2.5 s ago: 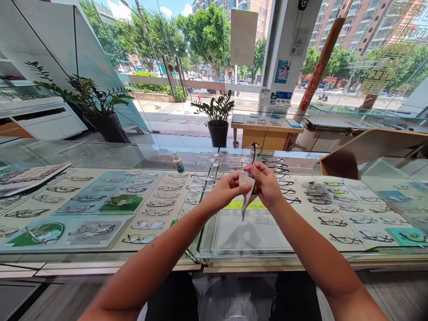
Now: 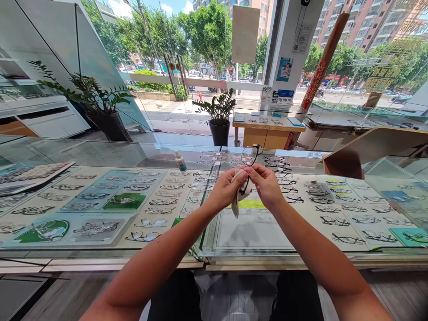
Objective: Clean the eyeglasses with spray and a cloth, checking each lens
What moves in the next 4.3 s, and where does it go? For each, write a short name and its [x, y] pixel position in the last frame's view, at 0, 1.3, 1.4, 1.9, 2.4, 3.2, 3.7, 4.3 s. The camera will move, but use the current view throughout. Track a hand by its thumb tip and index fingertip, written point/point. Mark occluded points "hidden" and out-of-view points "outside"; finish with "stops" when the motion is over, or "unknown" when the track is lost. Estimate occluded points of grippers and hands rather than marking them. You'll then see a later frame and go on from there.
black-framed eyeglasses: [247, 177] [242, 181] [243, 182] [244, 179] [241, 183] [242, 184] [264, 167] [261, 176]
beige cleaning cloth: [237, 192] [228, 184] [228, 184] [233, 182] [231, 183] [230, 184] [243, 222] [249, 231]
left hand: [249, 173]/[250, 176] [234, 162]/[240, 162] [236, 164]/[240, 163] [237, 167]/[238, 167] [240, 168]/[235, 170] [229, 157]/[232, 167] [265, 203]/[261, 211] [229, 167]/[222, 184]
right hand: [247, 169]/[245, 171] [240, 178]/[242, 185] [240, 178]/[242, 184] [242, 175]/[244, 181] [238, 179]/[238, 185] [242, 177]/[241, 184] [266, 159]/[264, 167] [262, 170]/[263, 177]

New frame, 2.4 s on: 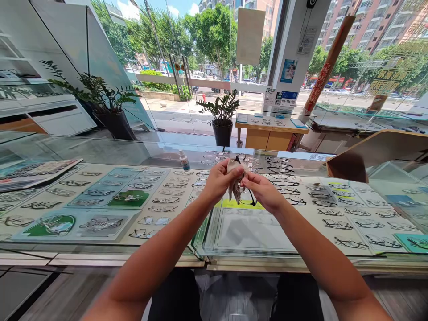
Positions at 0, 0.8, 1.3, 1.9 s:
black-framed eyeglasses: [245, 184] [245, 184] [268, 168] [265, 177]
beige cleaning cloth: [235, 183] [234, 184] [246, 222] [251, 231]
left hand: [243, 168]/[238, 170] [234, 157]/[236, 167] [268, 204]/[263, 212] [233, 167]/[226, 183]
right hand: [242, 179]/[242, 185] [246, 177]/[245, 184] [269, 160]/[268, 168] [266, 171]/[267, 178]

